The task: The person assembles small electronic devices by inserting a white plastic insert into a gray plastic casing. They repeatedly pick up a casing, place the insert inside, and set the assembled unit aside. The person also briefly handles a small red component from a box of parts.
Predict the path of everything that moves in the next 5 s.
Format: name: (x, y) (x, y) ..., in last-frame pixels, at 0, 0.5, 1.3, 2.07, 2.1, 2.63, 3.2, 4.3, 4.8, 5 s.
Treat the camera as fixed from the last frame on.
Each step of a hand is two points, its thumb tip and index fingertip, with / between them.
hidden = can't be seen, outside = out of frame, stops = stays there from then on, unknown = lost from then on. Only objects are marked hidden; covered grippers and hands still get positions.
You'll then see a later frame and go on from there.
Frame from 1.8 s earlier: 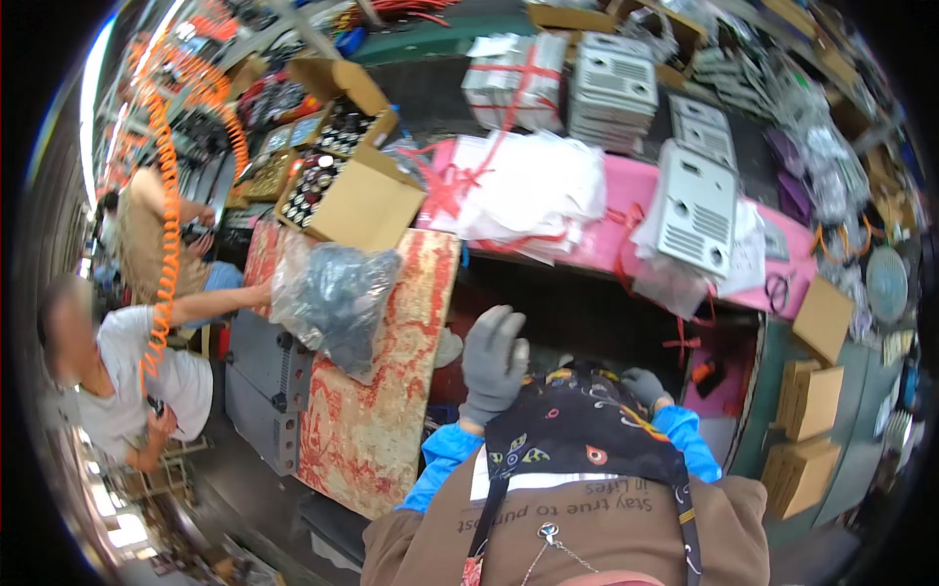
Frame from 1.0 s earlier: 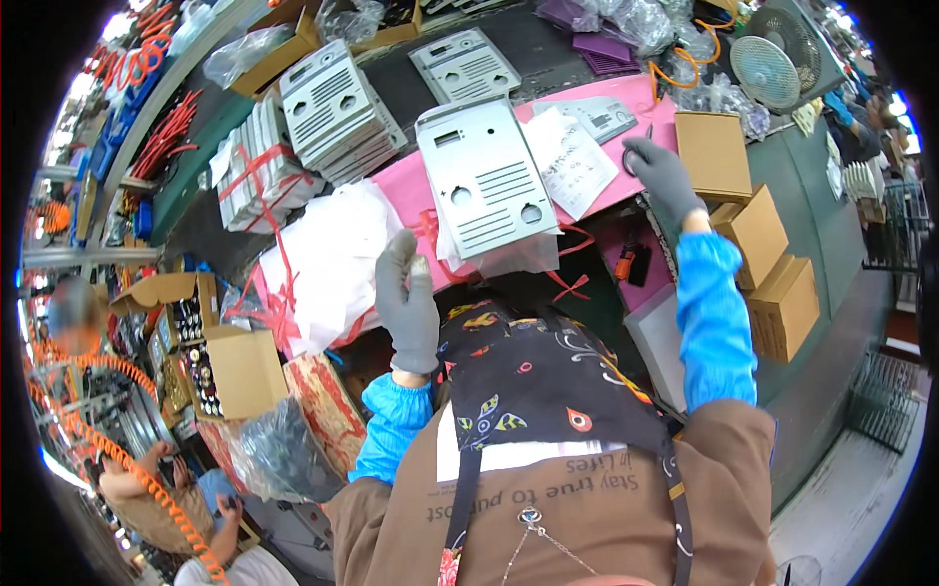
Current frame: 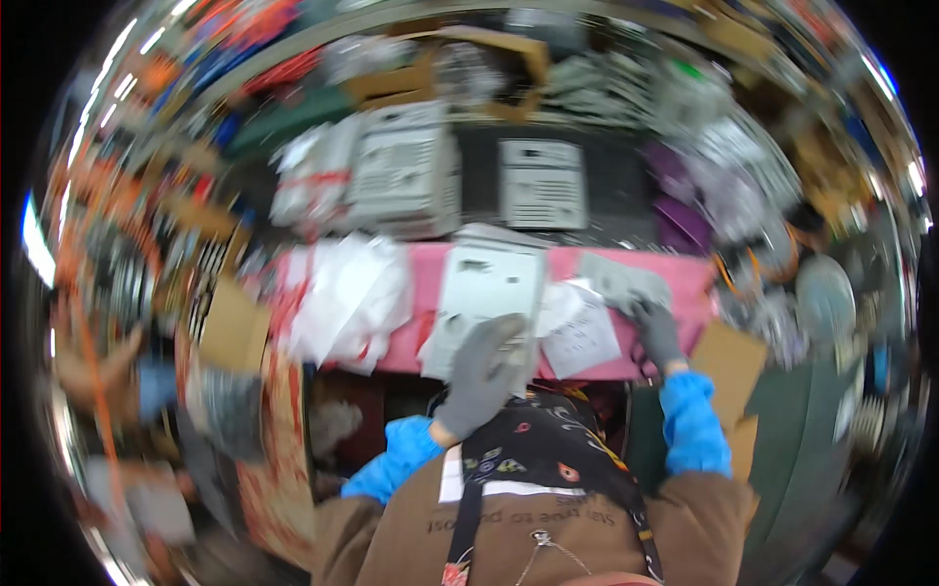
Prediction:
printed ZX7-320 faceplate sticker: (634, 287) (534, 323) (455, 301) (492, 271) (501, 269) (488, 294) (351, 315) (386, 274) (475, 295) (501, 303)
white sticker backing sheet: hidden hidden hidden (451, 276) (453, 272) (378, 282) stops
left hand: (511, 359)/(520, 323) (542, 343)/(518, 324) (453, 309)/(447, 299) (379, 302)/(395, 287) (373, 297)/(389, 284) (333, 264)/(310, 262) (364, 331)/(368, 325) (353, 316)/(361, 312) (440, 316)/(442, 317) (462, 324)/(458, 321)
right hand: (639, 320)/(635, 307) (548, 326)/(538, 292) (484, 297)/(485, 253) (540, 261)/(536, 256) (547, 256)/(546, 249) (534, 277)/(544, 263) (390, 323)/(383, 323) (464, 272)/(457, 279) (556, 301)/(546, 306) (577, 311)/(568, 317)

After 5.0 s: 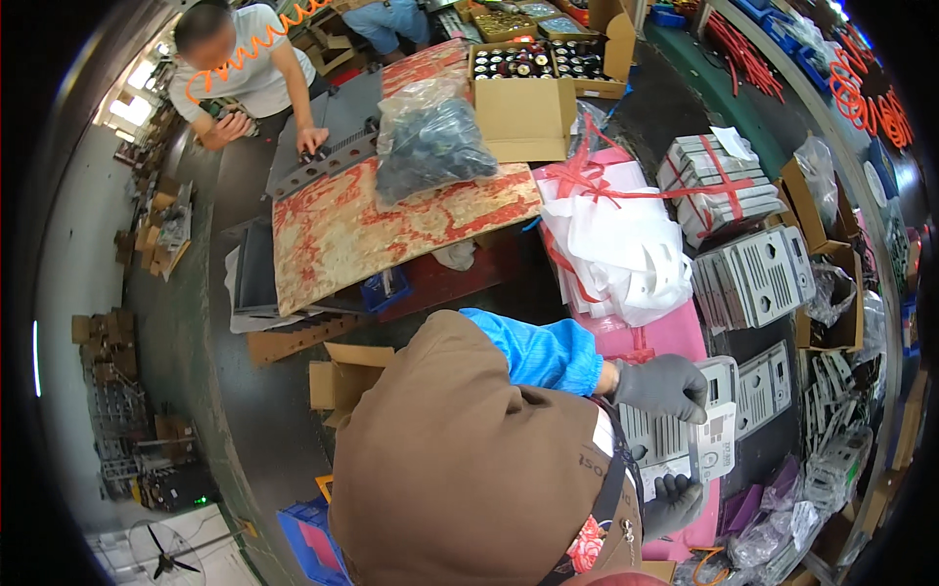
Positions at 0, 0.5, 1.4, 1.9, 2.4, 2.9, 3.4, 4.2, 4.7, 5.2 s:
gray vented metal panel: (668, 428) (668, 428) (664, 408) (663, 410) (661, 408) (658, 409) (658, 406) (728, 421) (763, 387) (763, 387)
gray vented metal panel: hidden hidden hidden hidden hidden hidden hidden (672, 457) (670, 416) (663, 410)
printed ZX7-320 faceplate sticker: (713, 442) (667, 429) (683, 392) (679, 396) (675, 397) (676, 398) (680, 396) (733, 414) (781, 382) (781, 382)
left hand: (697, 424)/(690, 412) (654, 400)/(652, 395) (697, 364)/(686, 364) (692, 365)/(683, 363) (688, 364)/(679, 363) (689, 365)/(681, 364) (696, 371)/(681, 348) (760, 353)/(748, 358) (691, 390)/(707, 375) (683, 384)/(704, 357)
right hand: (704, 486)/(692, 477) (675, 478)/(666, 475) (694, 442)/(683, 448) (691, 443)/(681, 450) (693, 444)/(679, 454) (691, 444)/(677, 456) (693, 440)/(690, 449) (718, 479)/(730, 467) (679, 506)/(706, 497) (669, 505)/(687, 492)

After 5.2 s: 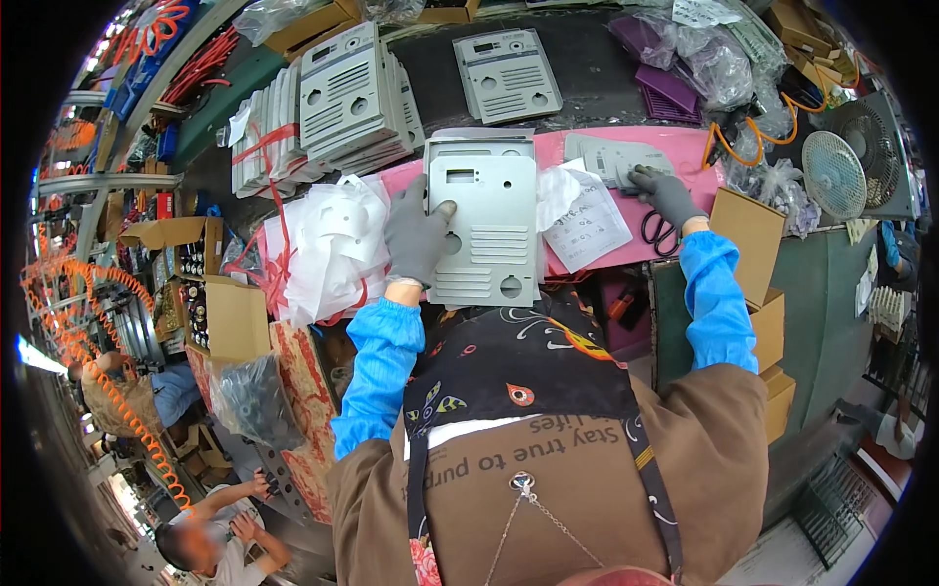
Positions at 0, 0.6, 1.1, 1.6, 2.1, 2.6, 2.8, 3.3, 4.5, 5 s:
printed ZX7-320 faceplate sticker: (643, 170) (446, 250) (421, 227) (400, 208) (529, 142) (433, 227) (418, 227) (459, 198) (474, 172) (475, 173)
white sticker backing sheet: hidden hidden hidden (436, 199) (397, 154) (361, 198) stops
left hand: (448, 208)/(422, 179) (495, 235)/(477, 206) (413, 231)/(407, 226) (417, 216)/(421, 202) (360, 174)/(362, 171) (394, 186)/(382, 189) (450, 258)/(441, 261) (425, 216)/(431, 226) (437, 185)/(435, 195) (437, 188)/(435, 197)
right hand: (642, 195)/(629, 170) (528, 206)/(492, 174) (456, 197)/(428, 164) (470, 130)/(478, 122) (579, 105)/(594, 87) (485, 219)/(491, 214) (457, 281)/(458, 266) (545, 218)/(538, 232) (533, 194)/(547, 210) (534, 197)/(548, 212)

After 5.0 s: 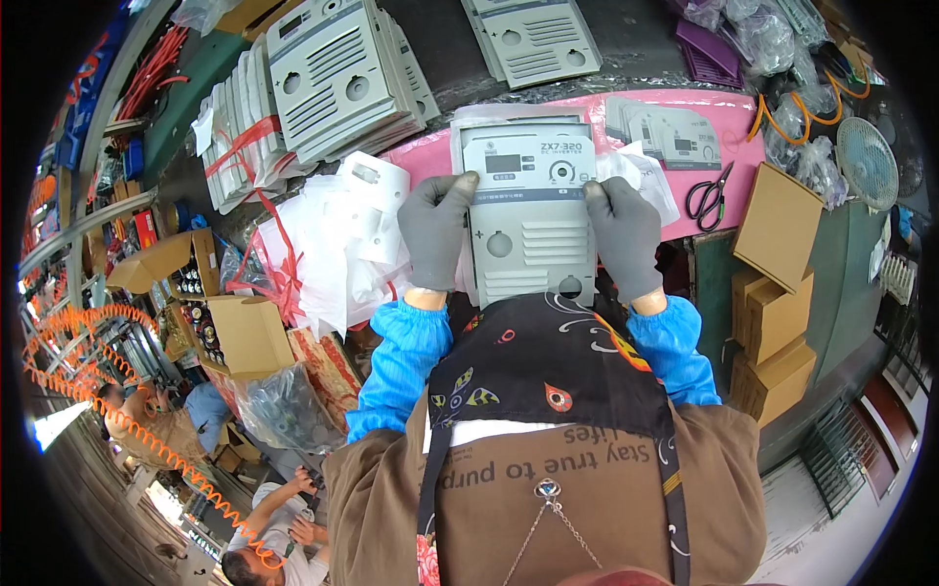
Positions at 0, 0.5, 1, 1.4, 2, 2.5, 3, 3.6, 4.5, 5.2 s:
gray vented metal panel: (531, 218) (531, 216) (531, 217) (531, 216) (533, 213) (531, 212) (554, 200) (618, 5) (546, 18) (546, 18)
printed ZX7-320 faceplate sticker: (530, 170) (530, 169) (530, 169) (530, 169) (534, 166) (529, 161) (538, 107) outside outside outside
thin white separator sheet: hidden hidden hidden hidden hidden hidden (495, 309) (527, 188) (377, 209) (363, 231)
left hand: (472, 179)/(468, 186) (471, 179)/(469, 186) (471, 179)/(468, 188) (471, 178)/(469, 186) (476, 177)/(461, 190) (488, 206)/(467, 188) (529, 168)/(532, 150) (572, 235)/(548, 175) (350, 214)/(355, 200) (389, 214)/(366, 194)
right hand: (591, 187)/(604, 202) (593, 188)/(603, 205) (593, 186)/(602, 201) (592, 185)/(605, 202) (591, 187)/(597, 199) (596, 190)/(618, 195) (639, 173)/(612, 182) (666, 1)/(638, 4) (613, 60)/(609, 40) (609, 142)/(606, 139)

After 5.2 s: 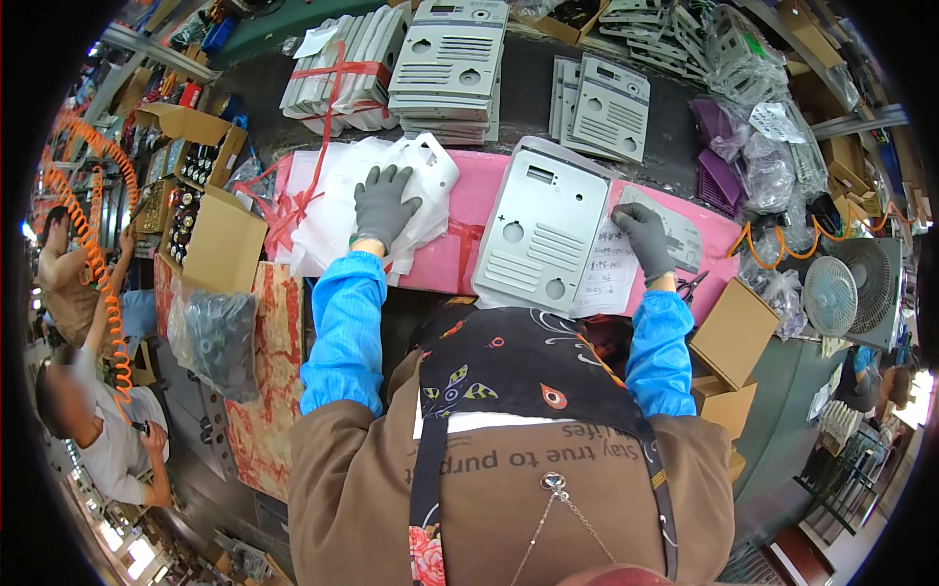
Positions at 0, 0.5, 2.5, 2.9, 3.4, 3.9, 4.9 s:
printed ZX7-320 faceplate sticker: (679, 239) (676, 240) (694, 274) (694, 279) (607, 231) (614, 235) (522, 246)
white sticker backing sheet: hidden hidden hidden hidden (545, 223) (404, 170) (393, 173)
thin white separator sheet: (390, 198) (374, 211) stops
left hand: (417, 198)/(407, 173) (362, 131)/(350, 121) (616, 235)/(614, 214) (603, 238)/(607, 233) (504, 225)/(515, 226) (361, 169)/(354, 172) (535, 241)/(519, 236)
right hand: (617, 216)/(615, 214) (662, 220)/(657, 205) (610, 261)/(637, 226) (603, 266)/(632, 227) (641, 225)/(624, 220) (663, 234)/(673, 218) (611, 234)/(630, 207)

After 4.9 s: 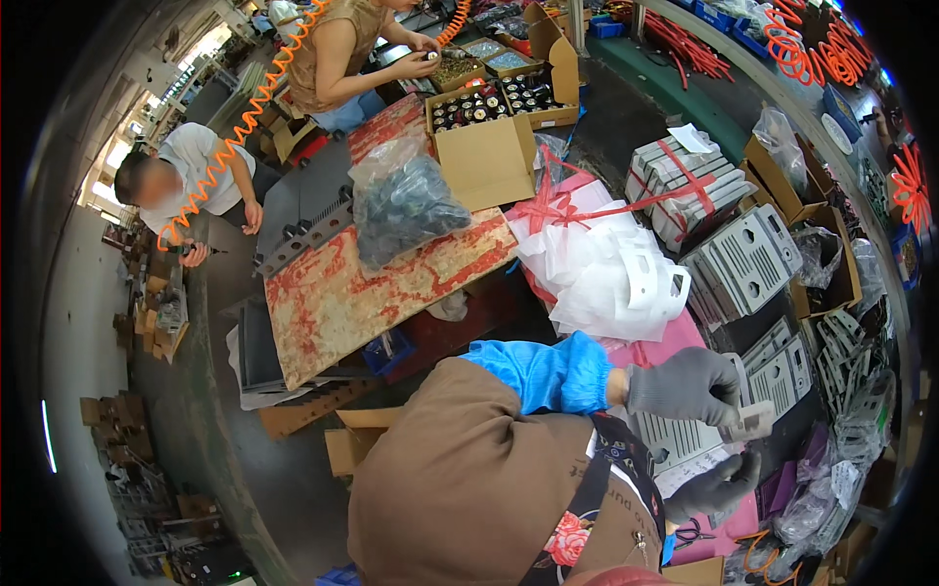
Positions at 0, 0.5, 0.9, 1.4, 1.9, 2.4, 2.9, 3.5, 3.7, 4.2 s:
printed ZX7-320 faceplate sticker: (745, 425) (743, 428) (728, 383) (717, 367) (711, 348) (709, 324) (647, 276) (598, 196) (594, 185) (589, 179)
left hand: (729, 425)/(719, 413) (722, 423)/(717, 409) (698, 373)/(690, 366) (682, 349)/(675, 346) (677, 326)/(671, 323) (669, 307)/(665, 302) (594, 274)/(591, 274) (546, 189)/(543, 194) (545, 178)/(542, 182) (538, 173)/(535, 177)
right hand: (737, 457)/(753, 453) (737, 455)/(731, 439) (743, 432)/(729, 424) (733, 407)/(723, 401) (730, 387)/(720, 380) (735, 367)/(723, 364) (697, 306)/(680, 320) (644, 208)/(644, 235) (636, 195)/(645, 219) (633, 191)/(647, 209)

